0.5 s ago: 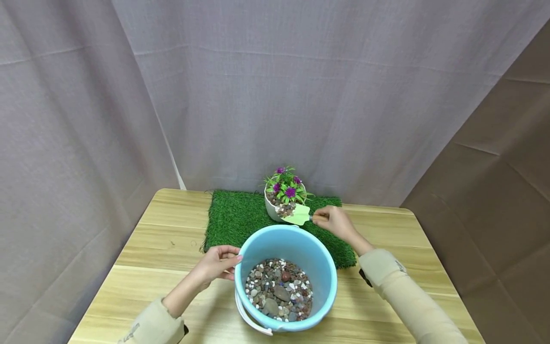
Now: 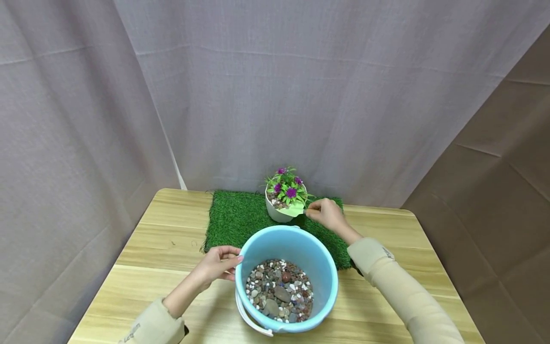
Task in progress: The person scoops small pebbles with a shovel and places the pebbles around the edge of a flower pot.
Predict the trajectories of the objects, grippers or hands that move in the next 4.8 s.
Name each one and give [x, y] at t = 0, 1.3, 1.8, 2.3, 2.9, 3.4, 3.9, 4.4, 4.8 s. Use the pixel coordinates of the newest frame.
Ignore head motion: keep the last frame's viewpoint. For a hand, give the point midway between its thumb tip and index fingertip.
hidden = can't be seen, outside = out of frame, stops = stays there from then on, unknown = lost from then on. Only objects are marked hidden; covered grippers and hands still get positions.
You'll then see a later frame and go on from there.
light green shovel with wooden handle: [297, 209] [288, 203] [290, 213] [291, 237] [289, 266] [279, 274] [277, 274] [274, 275] [283, 261]
right hand: [315, 212] [304, 206] [312, 217] [320, 237] [313, 260] [303, 270] [301, 272] [299, 269] [311, 257]

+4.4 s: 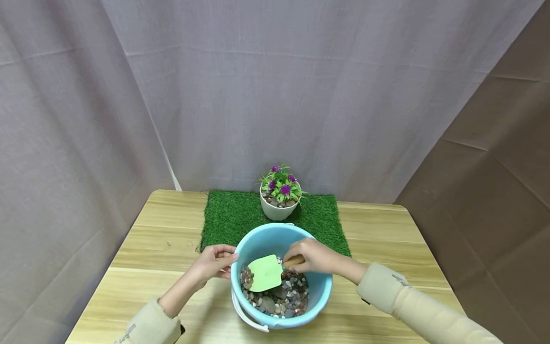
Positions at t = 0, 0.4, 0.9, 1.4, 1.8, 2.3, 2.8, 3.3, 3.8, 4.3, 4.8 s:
light green shovel with wooden handle: [271, 270] [279, 256] [287, 238] [302, 219] [303, 216] [291, 209] [284, 204] [279, 200] [279, 199] [286, 201] [294, 210]
right hand: [295, 263] [306, 251] [315, 237] [328, 221] [327, 218] [311, 213] [303, 206] [297, 205] [299, 202] [305, 206] [314, 216]

